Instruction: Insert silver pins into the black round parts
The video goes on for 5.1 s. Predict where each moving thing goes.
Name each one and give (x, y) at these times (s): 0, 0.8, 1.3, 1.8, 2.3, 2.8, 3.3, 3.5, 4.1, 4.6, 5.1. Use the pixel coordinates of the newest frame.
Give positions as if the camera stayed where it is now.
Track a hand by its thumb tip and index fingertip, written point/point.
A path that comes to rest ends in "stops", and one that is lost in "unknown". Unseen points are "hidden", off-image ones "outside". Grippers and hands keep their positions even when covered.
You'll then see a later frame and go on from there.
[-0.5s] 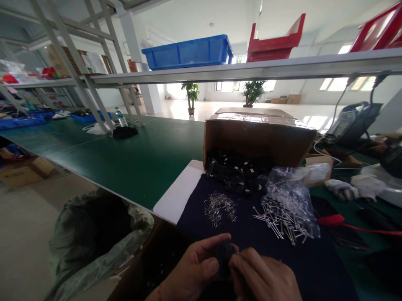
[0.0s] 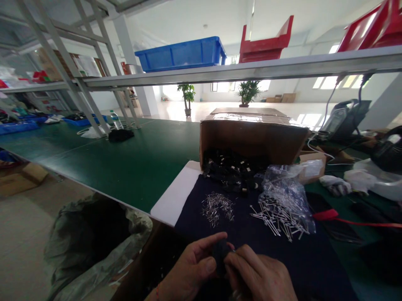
black plastic part with round silver cap: (220, 253) (230, 252) (231, 250) (231, 235) (233, 236) (234, 226) (239, 225) stops
thin metal pick tool with brown handle: hidden hidden hidden hidden (272, 245) (274, 240) (276, 234) (262, 226) (263, 222) (266, 220) (266, 226)
left hand: (215, 264)/(224, 237) (222, 265)/(227, 232) (243, 261)/(239, 253) (238, 245)/(235, 236) (240, 244)/(238, 234) (241, 238)/(239, 230) (243, 239)/(245, 231) (244, 240)/(247, 231) (244, 241)/(246, 231) (245, 241)/(247, 232) (248, 240)/(249, 238)

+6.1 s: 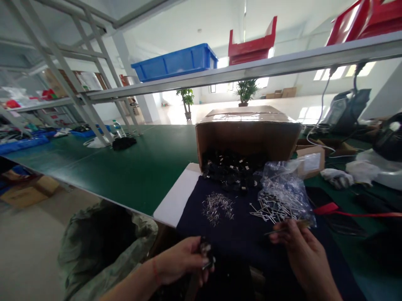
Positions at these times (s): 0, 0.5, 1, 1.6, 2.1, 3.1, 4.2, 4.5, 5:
black plastic part with round silver cap: hidden hidden (247, 192) (235, 289) (199, 262) (208, 256) (216, 252) (224, 254) (233, 256)
right hand: (285, 221)/(281, 223) (262, 202)/(259, 203) (252, 190)/(254, 195) (238, 276)/(229, 278) (223, 221)/(220, 227) (218, 260)/(216, 271) (229, 269)/(220, 271) (237, 275)/(229, 272) (273, 257)/(258, 244)

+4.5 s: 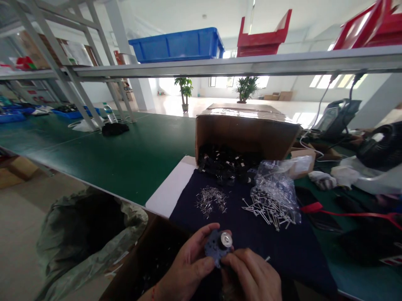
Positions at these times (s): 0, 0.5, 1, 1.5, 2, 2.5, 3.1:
black plastic part with round silver cap: (219, 245) (226, 246) (224, 233) (220, 230) (220, 218) (227, 216) (233, 216)
thin metal pick tool with brown handle: hidden hidden hidden (258, 239) (250, 236) (253, 225) (256, 212)
left hand: (214, 261)/(218, 228) (240, 259)/(235, 251) (234, 242)/(228, 236) (227, 238)/(227, 232) (227, 226)/(227, 223) (234, 228)/(235, 222) (234, 230)/(239, 225)
right hand: (229, 264)/(222, 262) (264, 247)/(250, 236) (261, 212)/(259, 213) (241, 225)/(239, 231) (235, 227)/(234, 232) (238, 227)/(237, 236) (254, 191)/(252, 212)

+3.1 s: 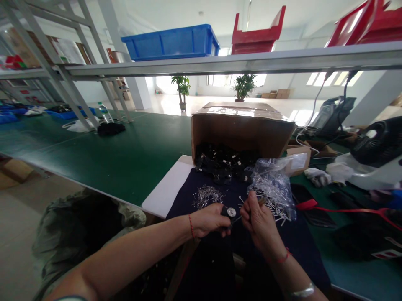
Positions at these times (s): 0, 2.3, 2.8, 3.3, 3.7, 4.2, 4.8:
black plastic part with round silver cap: hidden hidden hidden hidden (202, 163) (199, 223) (185, 256)
thin metal pick tool with brown handle: (251, 210) (263, 219) (267, 222) (269, 220) (267, 220) hidden hidden
left hand: (230, 229)/(235, 224) (162, 230)/(160, 220) unknown
right hand: (248, 190)/(248, 210) (262, 204)/(262, 218) (271, 205)/(264, 218) (268, 205)/(263, 219) (263, 206)/(262, 222) (208, 242)/(209, 225) (204, 230)/(200, 228)

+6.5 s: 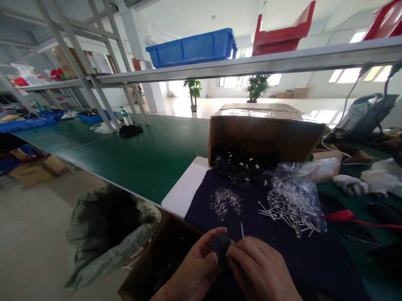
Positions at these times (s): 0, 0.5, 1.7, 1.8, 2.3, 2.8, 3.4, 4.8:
black plastic part with round silver cap: (222, 247) (222, 249) (235, 242) (234, 242) (235, 234) (230, 232) (238, 214) (251, 222)
thin metal pick tool with brown handle: hidden hidden hidden hidden hidden (285, 251) hidden (277, 222)
long silver pin: hidden hidden hidden hidden (260, 224) (248, 237) (246, 225) hidden
left hand: (216, 257)/(222, 230) (221, 266)/(225, 231) (248, 253)/(242, 246) (247, 250)/(241, 245) (242, 246)/(240, 235) (236, 242)/(237, 226) (246, 227)/(245, 222) (250, 235)/(255, 233)
right hand: (232, 253)/(229, 264) (231, 257)/(226, 267) (279, 226)/(272, 222) (277, 220)/(275, 221) (266, 225)/(263, 224) (258, 233)/(252, 233) (250, 230)/(245, 231) (265, 208)/(277, 236)

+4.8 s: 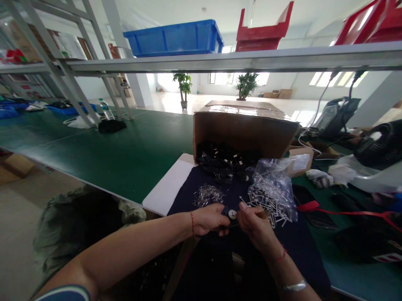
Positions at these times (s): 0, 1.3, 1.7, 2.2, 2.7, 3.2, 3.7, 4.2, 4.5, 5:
black plastic part with round silver cap: hidden hidden (214, 170) (216, 210) (198, 226) (178, 244) (186, 241) (205, 239) (213, 244) (211, 243)
thin metal pick tool with brown handle: (252, 215) (274, 233) (276, 235) hidden hidden hidden hidden hidden hidden hidden
left hand: (229, 228)/(233, 227) (134, 228)/(132, 226) (210, 177)/(215, 172) (213, 203)/(210, 201) unknown
right hand: (242, 203)/(252, 228) (270, 213)/(273, 239) (271, 216)/(271, 241) (230, 233)/(232, 214) unknown

